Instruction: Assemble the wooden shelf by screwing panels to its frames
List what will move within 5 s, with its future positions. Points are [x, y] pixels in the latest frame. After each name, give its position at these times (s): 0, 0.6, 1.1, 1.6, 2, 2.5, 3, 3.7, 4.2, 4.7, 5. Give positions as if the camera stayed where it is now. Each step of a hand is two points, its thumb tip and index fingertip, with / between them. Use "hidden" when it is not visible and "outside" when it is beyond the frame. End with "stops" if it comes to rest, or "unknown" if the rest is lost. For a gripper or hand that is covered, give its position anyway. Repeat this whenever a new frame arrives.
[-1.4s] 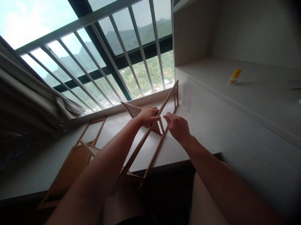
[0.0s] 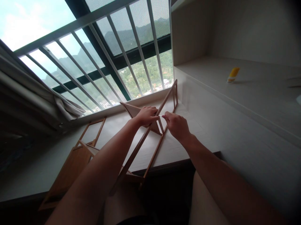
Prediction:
right hand: [164, 116]/[165, 119] [165, 115]/[166, 120] [166, 114]/[170, 122] [164, 116]/[166, 120] [163, 118]/[165, 121] [165, 116]/[168, 123] [165, 117]/[166, 123] [164, 116]/[166, 123] [167, 114]/[169, 123] [164, 116]/[165, 121] [163, 117]/[165, 121]

